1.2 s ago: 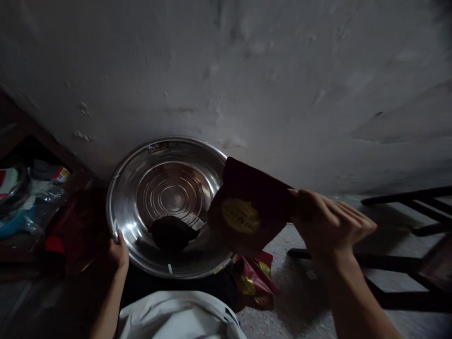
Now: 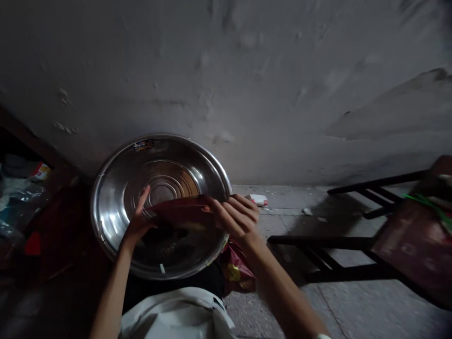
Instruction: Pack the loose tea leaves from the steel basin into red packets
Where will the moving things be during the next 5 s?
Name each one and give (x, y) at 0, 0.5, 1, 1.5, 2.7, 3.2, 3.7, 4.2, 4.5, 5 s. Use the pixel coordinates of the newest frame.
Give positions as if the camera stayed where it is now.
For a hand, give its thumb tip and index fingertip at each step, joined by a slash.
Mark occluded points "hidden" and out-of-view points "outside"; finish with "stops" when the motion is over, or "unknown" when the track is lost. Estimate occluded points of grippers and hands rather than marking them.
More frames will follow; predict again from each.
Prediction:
red packet with gold label: (182, 215) (156, 198) (127, 201) (127, 196) hidden (116, 191) (120, 203) (117, 211) stops
pile of dark loose tea leaves: (160, 239) (160, 239) (160, 239) (160, 239) (160, 239) (160, 239) (160, 239) (153, 231) stops
left hand: (162, 224)/(149, 196) (128, 191)/(131, 205) (114, 205)/(113, 202) (116, 193)/(119, 198) unknown
right hand: (212, 205)/(208, 204) (207, 186)/(211, 177) (194, 249)/(189, 248) (169, 258)/(168, 254) unknown

